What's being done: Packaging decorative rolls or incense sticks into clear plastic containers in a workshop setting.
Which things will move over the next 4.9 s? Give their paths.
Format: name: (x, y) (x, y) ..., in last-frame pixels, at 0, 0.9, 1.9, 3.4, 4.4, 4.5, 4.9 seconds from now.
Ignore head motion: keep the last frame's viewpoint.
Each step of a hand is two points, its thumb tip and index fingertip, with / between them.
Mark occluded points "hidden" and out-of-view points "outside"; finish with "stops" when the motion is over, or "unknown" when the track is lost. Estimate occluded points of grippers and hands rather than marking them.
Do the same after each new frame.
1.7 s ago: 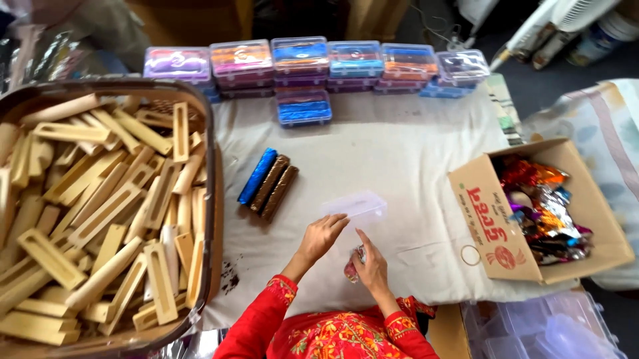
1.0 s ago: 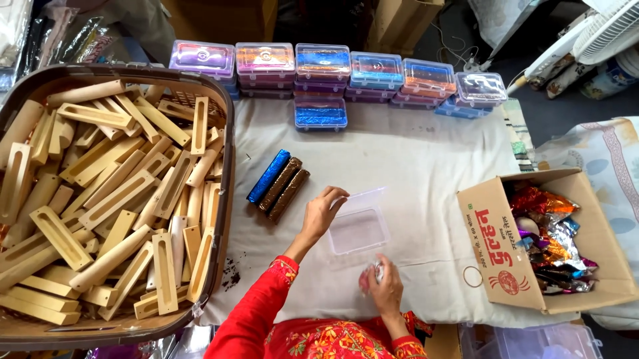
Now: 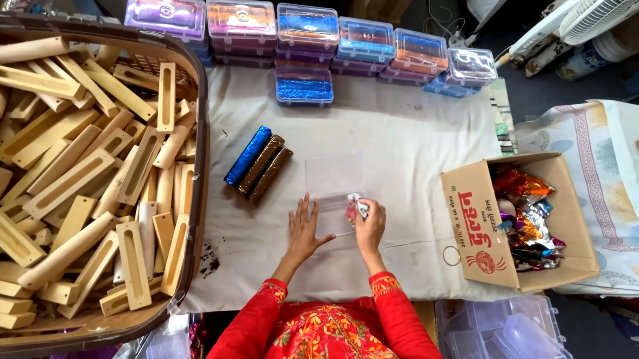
patterned wiping cloth: (356, 209) (328, 217) (336, 208) (345, 208) (336, 210) (327, 208) (350, 221)
right hand: (355, 207)/(362, 201) (334, 221)/(331, 215) (320, 216)/(321, 209) (346, 211)/(342, 205) (339, 213)/(336, 206) (325, 216)/(325, 211) (352, 226)/(350, 223)

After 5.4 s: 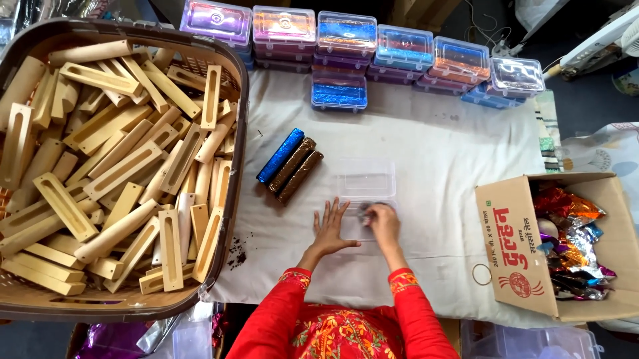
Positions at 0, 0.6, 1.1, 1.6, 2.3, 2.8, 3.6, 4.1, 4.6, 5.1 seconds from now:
patterned wiping cloth: (366, 213) (363, 213) (372, 216) (375, 214) (374, 217) (378, 216) (355, 213) (356, 212) (352, 215) (359, 214)
left hand: (361, 248)/(348, 202) (435, 299)/(455, 240) unknown
right hand: (370, 218)/(366, 213) (360, 221)/(366, 212) (375, 220)/(374, 215) (376, 218)/(373, 215) (370, 222)/(370, 218) (378, 222)/(376, 217) (349, 219)/(352, 214) (350, 220)/(349, 215) (347, 226)/(345, 218) (361, 223)/(355, 214)

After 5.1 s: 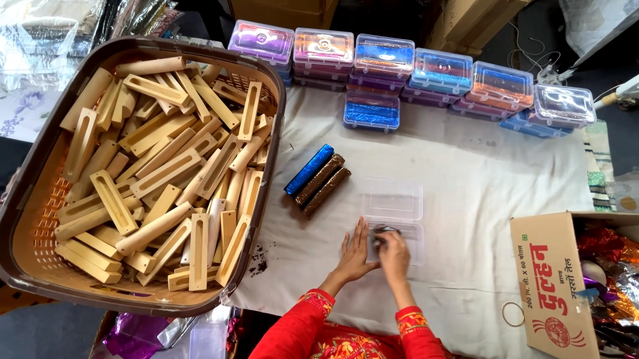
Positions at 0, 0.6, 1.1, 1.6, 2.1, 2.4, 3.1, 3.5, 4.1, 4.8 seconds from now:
patterned wiping cloth: (382, 234) (378, 242) (379, 238) (394, 240) (404, 235) (378, 234) (385, 245) (373, 236) (376, 244) (402, 234)
right hand: (384, 244)/(379, 234) (382, 251)/(377, 244) (382, 248)/(377, 242) (393, 249)/(389, 242) (403, 241)/(400, 231) (381, 240)/(376, 229) (389, 251)/(385, 246) (374, 249)/(368, 241) (384, 250)/(379, 244) (404, 241)/(398, 233)

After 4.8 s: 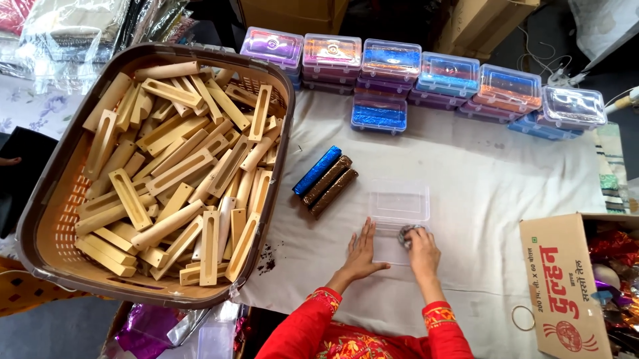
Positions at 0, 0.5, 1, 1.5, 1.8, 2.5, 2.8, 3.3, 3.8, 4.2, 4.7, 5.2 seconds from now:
clear hinged plastic box: (399, 223) (400, 222) (399, 221) (400, 221) (399, 216) (401, 221) (399, 221) (401, 223) (402, 231) (405, 238) (401, 221) (400, 223)
patterned wiping cloth: (408, 235) (381, 245) (388, 232) (382, 229) (399, 243) (385, 226) (402, 230) (389, 229) (380, 245) (380, 246) (381, 226) (391, 238)
left hand: (390, 268)/(372, 221) (389, 265)/(372, 220) (389, 265)/(372, 220) (388, 259)/(372, 220) (391, 265)/(372, 218) (392, 264)/(370, 219) (388, 264)/(370, 218) (387, 261)/(371, 221) (385, 268)/(372, 221) (383, 259)/(375, 221) (379, 260)/(366, 223) (384, 260)/(365, 225)
right hand: (410, 242)/(404, 235) (385, 253)/(382, 249) (381, 236)/(384, 228) (378, 239)/(375, 230) (404, 250)/(400, 251) (389, 230)/(391, 226) (410, 233)/(407, 227) (381, 232)/(383, 224) (384, 256)/(380, 250) (379, 251)/(378, 242) (376, 238)/(374, 230) (392, 247)/(393, 238)

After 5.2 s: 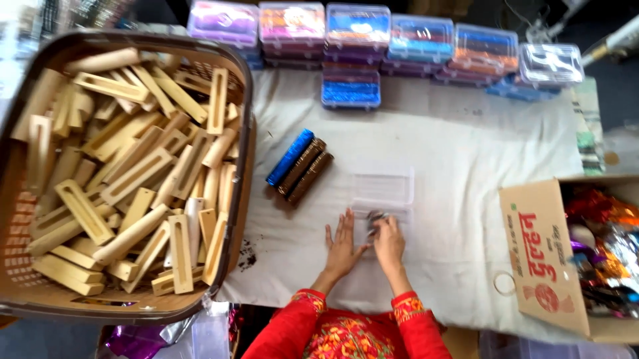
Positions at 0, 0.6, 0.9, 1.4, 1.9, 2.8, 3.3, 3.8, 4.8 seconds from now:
patterned wiping cloth: (375, 222) (381, 229) (362, 224) (361, 215) (374, 213) (391, 227) (366, 223) (469, 220) (465, 224)
left hand: (370, 245)/(348, 212) (371, 247)/(349, 212) (368, 245)/(350, 212) (367, 247)/(351, 212) (371, 249)/(351, 215) (373, 247)/(353, 213) (372, 245)/(352, 212) (372, 247)/(351, 213) (325, 191)/(326, 179)
right hand: (377, 231)/(377, 221) (386, 228)/(386, 228) (367, 235)/(360, 229) (362, 231)/(357, 222) (375, 220)/(375, 213) (386, 235)/(392, 219) (368, 230)/(365, 220) (434, 223)/(451, 210) (389, 229)/(399, 214)

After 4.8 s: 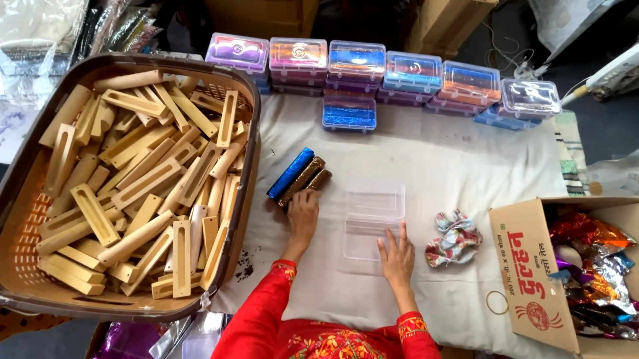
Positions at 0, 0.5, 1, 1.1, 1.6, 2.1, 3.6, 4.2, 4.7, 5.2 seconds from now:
brown foil-wrapped roll: (312, 189) (313, 198) (322, 213) (322, 214) (321, 212) (320, 218) (378, 223) (379, 223) (378, 224) (376, 228)
left hand: (317, 204)/(318, 192) (313, 206)/(305, 187) (322, 227)/(317, 207) (325, 226)/(316, 202) (323, 224)/(311, 197) (318, 231)/(308, 205) (369, 224)/(376, 217) (368, 227)/(374, 220) (360, 218)/(378, 202) (358, 222)/(369, 208)
right hand: (379, 242)/(388, 228) (378, 242)/(386, 228) (378, 243)/(386, 229) (379, 243)/(386, 229) (379, 244)/(387, 230) (379, 244)/(387, 229) (391, 248)/(409, 220) (396, 253)/(409, 222) (394, 253)/(408, 225) (395, 256)/(406, 227)

